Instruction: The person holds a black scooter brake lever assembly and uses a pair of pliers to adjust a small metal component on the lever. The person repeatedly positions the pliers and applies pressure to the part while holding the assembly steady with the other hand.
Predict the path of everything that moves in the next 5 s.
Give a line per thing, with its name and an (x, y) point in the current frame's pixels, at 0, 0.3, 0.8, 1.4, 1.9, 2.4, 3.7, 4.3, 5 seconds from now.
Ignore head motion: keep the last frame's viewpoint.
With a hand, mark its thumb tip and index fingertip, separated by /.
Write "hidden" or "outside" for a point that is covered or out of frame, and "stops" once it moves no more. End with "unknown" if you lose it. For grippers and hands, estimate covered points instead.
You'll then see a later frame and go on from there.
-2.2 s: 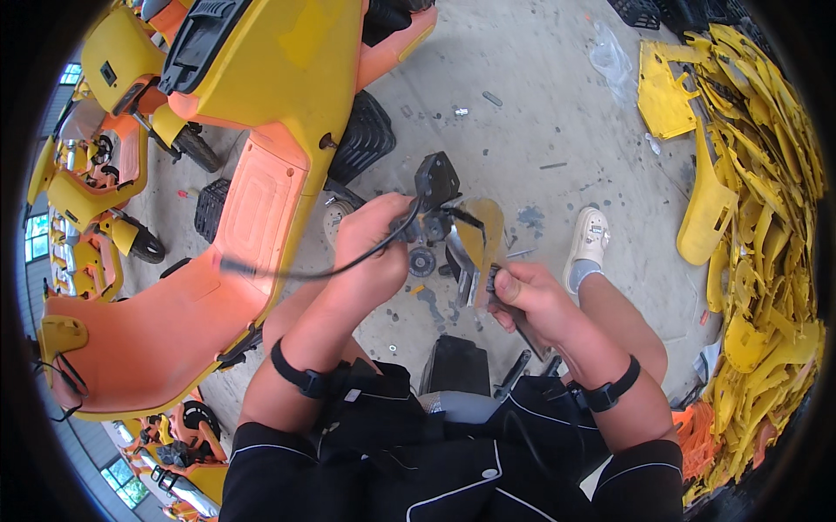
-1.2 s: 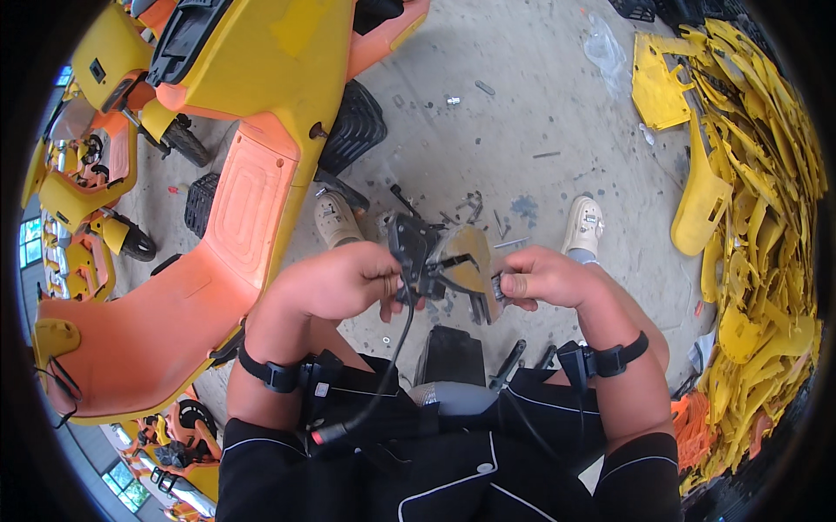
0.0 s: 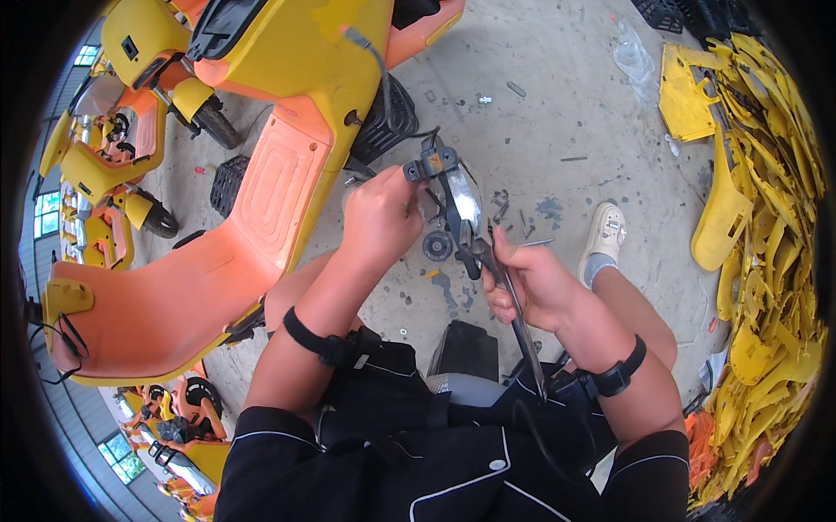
black brake lever assembly with cable: (438, 176) (428, 180) (429, 192) (427, 242) (444, 209) (448, 198) (449, 210) (450, 213) (452, 242)
large silver adjustable wrench: (481, 248) (479, 251) (476, 268) (495, 257) (499, 250) (485, 262) (496, 261) (497, 259) (517, 256)
left hand: (412, 192)/(421, 183) (421, 199)/(422, 193) (417, 186)/(409, 211) (402, 191)/(408, 247) (420, 169)/(414, 220) (427, 169)/(418, 209) (428, 185)/(422, 222) (429, 183)/(419, 222) (437, 183)/(437, 243)
right hand: (499, 226)/(490, 286) (497, 225)/(492, 276) (498, 247)/(487, 296) (509, 266)/(517, 277) (512, 253)/(517, 286) (503, 260)/(485, 297) (508, 264)/(488, 290) (511, 268)/(493, 291) (529, 264)/(532, 267)

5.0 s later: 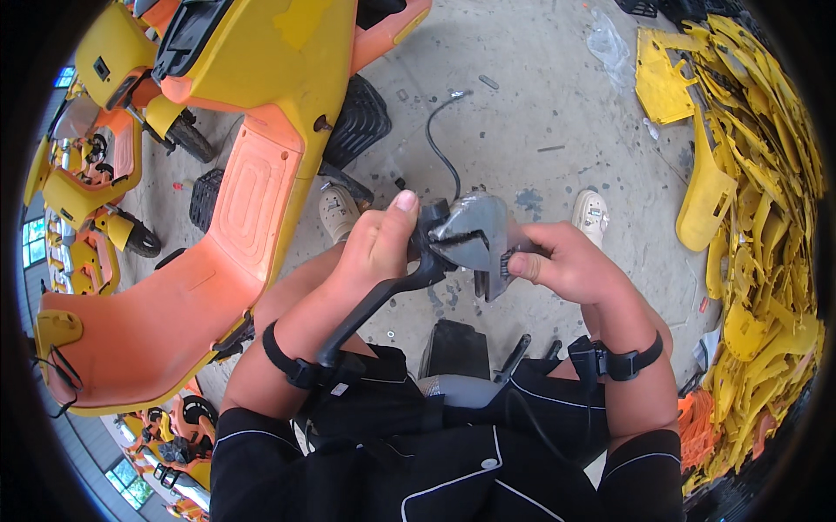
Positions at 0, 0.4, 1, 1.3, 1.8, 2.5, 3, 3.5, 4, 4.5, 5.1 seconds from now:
black brake lever assembly with cable: (425, 245) (413, 224) (414, 231) (410, 236) (410, 249) (417, 227) (406, 221) (412, 212) (420, 214) (414, 219) (419, 246)
large silver adjustable wrench: (494, 254) (485, 254) (478, 270) (477, 275) (485, 268) (485, 263) (464, 279) (453, 291) (459, 288) (467, 273) (487, 259)
left hand: (404, 186)/(410, 248) (380, 184)/(391, 234) (381, 211)/(389, 228) (386, 211)/(380, 236) (379, 202)/(385, 247) (384, 191)/(381, 238) (386, 202)/(382, 227) (407, 206)/(376, 219) (411, 204)/(385, 220) (387, 185)/(381, 229) (401, 190)/(418, 249)
right hand: (507, 262)/(511, 264) (500, 265)/(493, 284) (483, 286)/(481, 302) (479, 293)/(481, 308) (487, 300)/(496, 291) (486, 285)/(481, 292) (475, 288)/(463, 312) (475, 289)/(446, 326) (479, 284)/(455, 329) (476, 287)/(469, 312) (497, 271)/(506, 272)

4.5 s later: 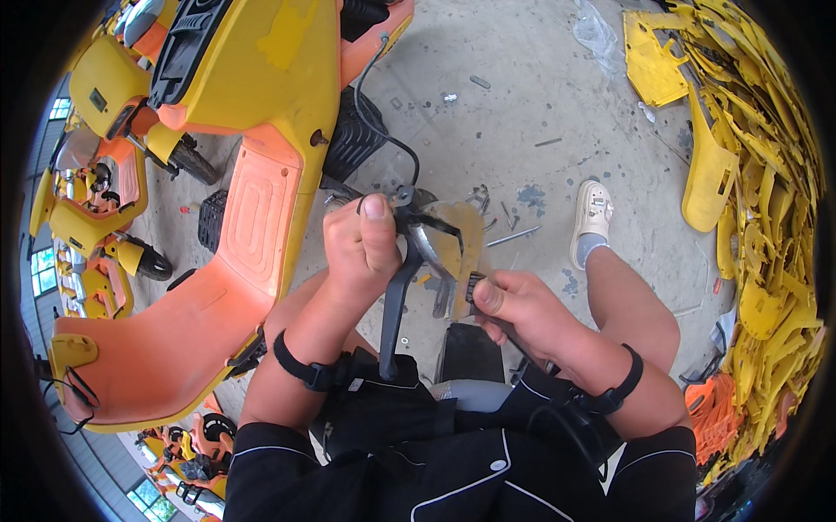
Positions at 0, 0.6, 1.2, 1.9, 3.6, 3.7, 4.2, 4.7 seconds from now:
black brake lever assembly with cable: (406, 222) (415, 248) (450, 229) (514, 235) (506, 207) stops
large silver adjustable wrench: (465, 271) (485, 256) (528, 186) (553, 184) (526, 182) stops
left hand: (376, 191)/(376, 234) (392, 195)/(415, 252) (441, 204)/(437, 232) (491, 256)/(487, 240) (484, 205)/(487, 213) (485, 201)/(487, 205) (485, 200)/(483, 192) (488, 203)/(491, 176)
right hand: (474, 285)/(471, 311) (495, 268)/(507, 268) (491, 249)/(481, 209) (534, 193)/(509, 201) (529, 156)/(505, 184) (528, 152)/(503, 182) (525, 148)/(497, 180) (514, 153)/(489, 185)

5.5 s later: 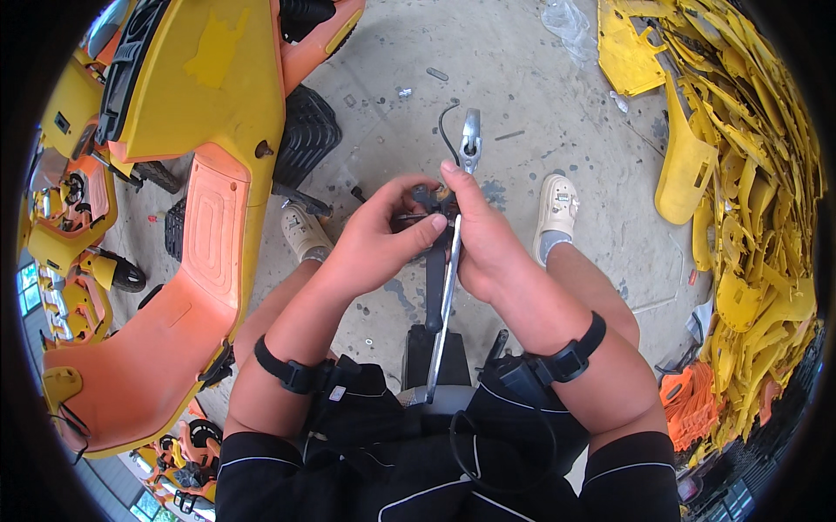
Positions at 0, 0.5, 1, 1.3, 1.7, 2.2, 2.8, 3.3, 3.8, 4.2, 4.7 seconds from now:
black brake lever assembly with cable: (435, 211) (423, 212) (425, 214) (415, 210) (377, 209) (342, 196) (344, 208) (345, 213) (346, 216) stops
large silver adjustable wrench: (464, 189) (452, 188) (454, 185) (448, 181) (461, 170) (432, 230) (421, 245) stops
left hand: (439, 224)/(435, 186) (446, 229)/(432, 178) (446, 231)/(431, 191) (438, 222)/(427, 184) (357, 200)/(373, 165) (308, 179)/(337, 152) (326, 191)/(345, 162) (326, 192)/(348, 166) (327, 201)/(351, 171) (334, 203)/(352, 170) (338, 202)/(355, 170)
right hand: (454, 162)/(424, 196) (444, 166)/(425, 194) (442, 166)/(425, 195) (445, 158)/(420, 195) (473, 171)/(443, 207) (448, 233)/(440, 253) (437, 250)/(435, 265) (437, 251)/(442, 265) (426, 257)/(431, 263) (423, 255)/(419, 260) (426, 246)/(413, 257)

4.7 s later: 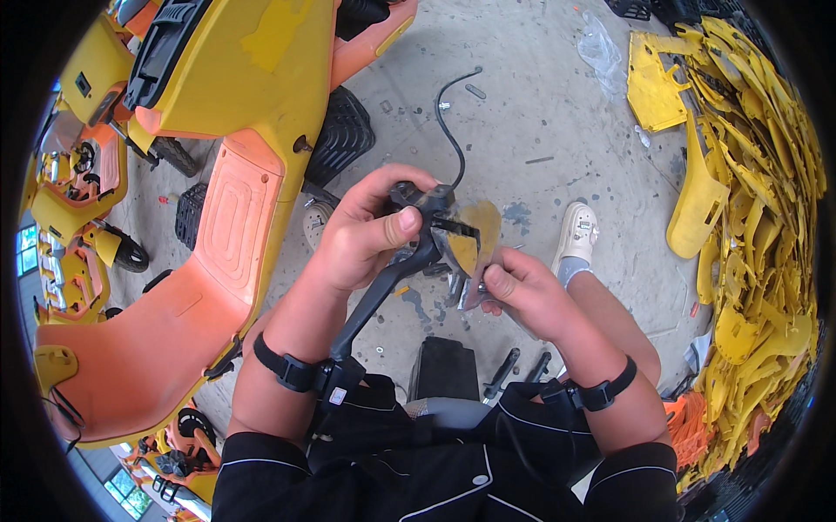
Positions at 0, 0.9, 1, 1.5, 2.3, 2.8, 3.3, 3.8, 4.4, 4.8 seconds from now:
black brake lever assembly with cable: (428, 228) (430, 238) (430, 242) (428, 224) (422, 213) (426, 216) (432, 218) (432, 221) (436, 249) (424, 229)
large silver adjustable wrench: (478, 268) (492, 263) (495, 262) (487, 258) (473, 267) (473, 268) (471, 273) (477, 269) (502, 263) (478, 274)
left hand: (419, 215)/(433, 184) (419, 213)/(442, 194) (420, 213)/(448, 199) (418, 206)/(431, 178) (415, 215)/(420, 175) (420, 219)/(425, 179) (426, 219)/(430, 179) (422, 223)/(432, 183) (424, 236)/(443, 209) (421, 238)/(421, 190)
right hand: (488, 266)/(466, 274) (500, 267)/(487, 274) (505, 269)/(496, 269) (504, 258)/(484, 271) (493, 265)/(461, 282) (490, 267)/(458, 281) (491, 261)/(460, 286) (492, 267)/(461, 283) (513, 269)/(497, 261) (497, 272)/(459, 276)

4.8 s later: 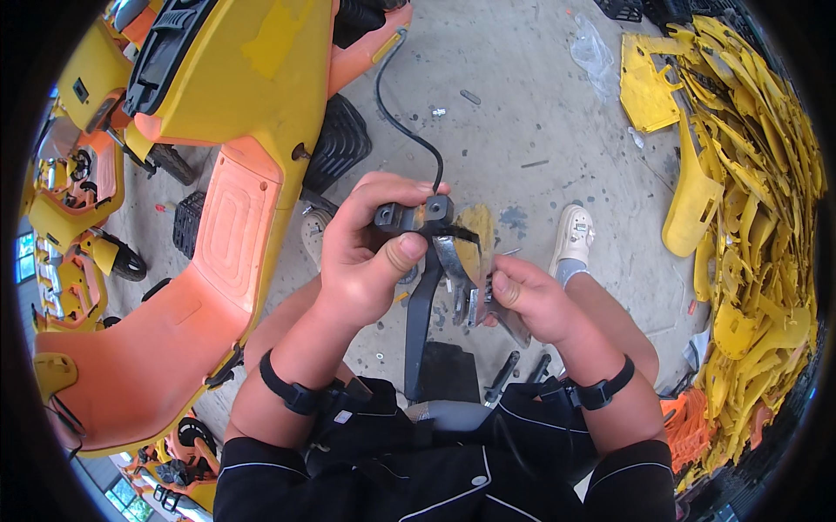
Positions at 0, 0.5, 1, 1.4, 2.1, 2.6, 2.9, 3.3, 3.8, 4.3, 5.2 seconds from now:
black brake lever assembly with cable: (428, 232) (432, 231) (439, 231) (441, 253) (437, 231) (444, 234) (446, 233) (443, 241) (450, 241) (441, 240) (444, 236)
large silver adjustable wrench: (479, 277) (474, 284) (482, 282) (503, 268) (474, 288) (477, 292) (481, 291) (493, 276) (504, 266) (480, 292) (489, 286)
left hand: (426, 241)/(425, 195) (431, 243)/(421, 193) (434, 244)/(430, 196) (433, 242)/(448, 215) (437, 243)/(423, 193) (445, 245)/(431, 198) (447, 245)/(435, 193) (434, 234)/(439, 198) (440, 235)/(443, 202) (442, 250)/(428, 199) (440, 241)/(438, 196)
right hand: (498, 274)/(461, 279) (489, 280)/(456, 295) (498, 279)/(466, 293) (513, 279)/(500, 271) (492, 285)/(454, 302) (498, 288)/(460, 315) (502, 287)/(463, 309) (503, 285)/(481, 288) (517, 274)/(494, 272) (501, 288)/(461, 304) (504, 283)/(473, 299)

